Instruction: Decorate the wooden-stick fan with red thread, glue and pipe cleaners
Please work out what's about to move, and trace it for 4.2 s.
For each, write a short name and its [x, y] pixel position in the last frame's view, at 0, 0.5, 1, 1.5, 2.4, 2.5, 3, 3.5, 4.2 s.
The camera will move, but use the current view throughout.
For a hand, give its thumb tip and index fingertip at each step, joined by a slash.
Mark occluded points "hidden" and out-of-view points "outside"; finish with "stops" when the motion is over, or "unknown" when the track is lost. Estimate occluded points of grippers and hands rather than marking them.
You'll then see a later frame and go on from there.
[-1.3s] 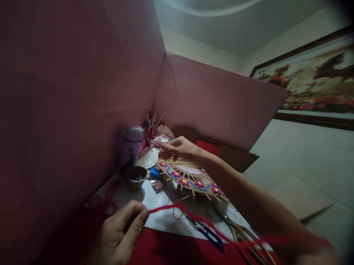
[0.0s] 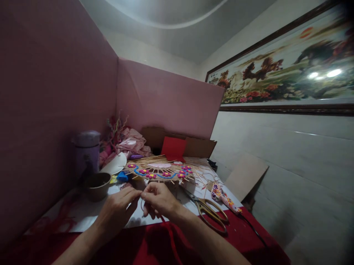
red pipe cleaner: [166, 227] [161, 230] [141, 198] [141, 197] [141, 198] [140, 198] [139, 199] [142, 198] [140, 201]
left hand: [137, 196]/[143, 196] [136, 201]/[136, 211] [142, 198]/[140, 205] [140, 195]/[137, 205] [136, 200]/[139, 205] [136, 201]/[139, 206] [138, 200]/[140, 204] [141, 200]/[144, 200] [143, 202]/[139, 208]
right hand: [139, 195]/[143, 197] [145, 199]/[147, 201] [142, 196]/[142, 201] [143, 198]/[141, 202] [142, 199]/[141, 203] [142, 201]/[141, 204] [141, 203]/[139, 204] [144, 197]/[143, 202] [141, 202]/[140, 206]

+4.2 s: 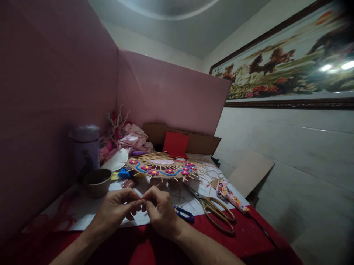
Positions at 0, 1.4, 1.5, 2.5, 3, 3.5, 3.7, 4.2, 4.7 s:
left hand: [145, 201]/[141, 207] [143, 195]/[143, 199] [141, 195]/[142, 200] [135, 197]/[137, 205] [139, 196]/[140, 200] [136, 197]/[137, 206] [138, 195]/[140, 197] [134, 197]/[137, 207] [140, 193]/[141, 196]
right hand: [143, 201]/[142, 205] [144, 195]/[145, 198] [143, 195]/[145, 198] [141, 201]/[144, 204] [139, 194]/[143, 199] [137, 201]/[144, 204] [141, 194]/[144, 199] [138, 200]/[143, 203] [142, 193]/[144, 197]

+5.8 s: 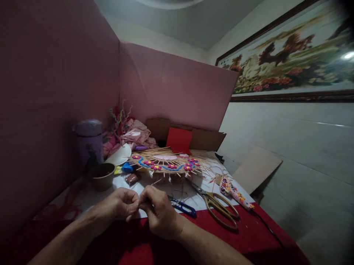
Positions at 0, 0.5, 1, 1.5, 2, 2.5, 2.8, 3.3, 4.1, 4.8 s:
red pipe cleaner: [139, 202] [143, 191] [143, 195] [145, 191] [143, 189] [145, 197] [144, 190] stops
left hand: [143, 205]/[134, 210] [144, 190]/[139, 199] [147, 195]/[139, 202] [145, 191]/[143, 196] [146, 190]/[145, 192] [147, 197]/[143, 201] [145, 190]/[143, 196] [146, 191]/[146, 191] [145, 186]/[142, 192] [144, 188]/[142, 192]
right hand: [143, 206]/[141, 207] [149, 192]/[146, 195] [151, 199]/[143, 198] [142, 190]/[147, 194] [143, 192]/[145, 195] [149, 194]/[145, 196] [142, 189]/[147, 196] [144, 196]/[146, 198] [146, 190]/[147, 197] [141, 194]/[144, 199]

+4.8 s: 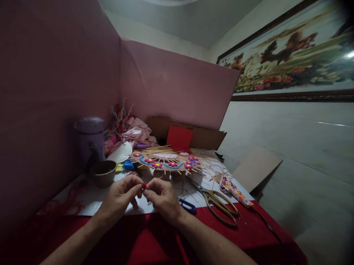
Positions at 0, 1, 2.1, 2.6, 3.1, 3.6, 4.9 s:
left hand: [145, 185]/[143, 189] [138, 194]/[140, 197] [147, 190]/[143, 194] [147, 187]/[144, 189] [149, 193]/[145, 197] [147, 188]/[146, 186] [145, 186]/[141, 187]
right hand: [142, 191]/[145, 195] [146, 197]/[144, 200] [149, 191]/[144, 194] [149, 188]/[146, 190] [151, 190]/[147, 193] [146, 190]/[147, 196] [141, 191]/[145, 194]

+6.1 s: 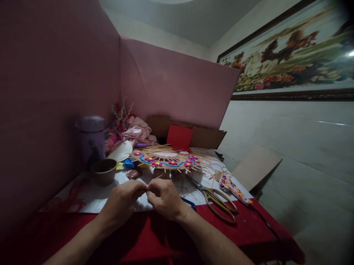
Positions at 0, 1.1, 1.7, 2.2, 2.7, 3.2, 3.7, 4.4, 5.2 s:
red pipe cleaner: [163, 225] [164, 222] [163, 223] [157, 235] [158, 229] [163, 223] [159, 224] [154, 225] [160, 221]
left hand: [144, 190]/[147, 192] [145, 184]/[143, 194] [146, 190]/[144, 194] [141, 191]/[142, 195] [146, 185]/[144, 193] [149, 188]/[144, 197] [149, 188]/[142, 196] [149, 191]/[143, 197] [150, 187]/[147, 190]

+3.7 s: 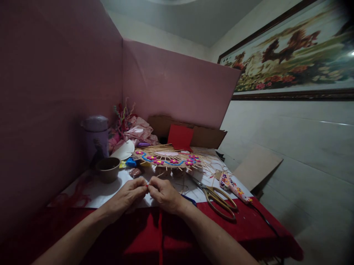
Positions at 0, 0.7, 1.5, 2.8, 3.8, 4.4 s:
red pipe cleaner: [161, 219] [156, 220] [162, 216] [153, 207] [136, 199] [162, 167]
large gold-handled scissors: [211, 191] [211, 191] [211, 191] [211, 194] [198, 212] [162, 208]
left hand: [151, 185]/[145, 193] [151, 188]/[145, 194] [152, 184]/[149, 187] [150, 179]/[145, 181] [141, 176]/[140, 172] [140, 177]/[139, 175]
right hand: [150, 188]/[152, 193] [150, 189]/[152, 193] [151, 184]/[153, 191] [217, 197]/[215, 195] [197, 232]/[196, 205] [151, 211]/[160, 197]

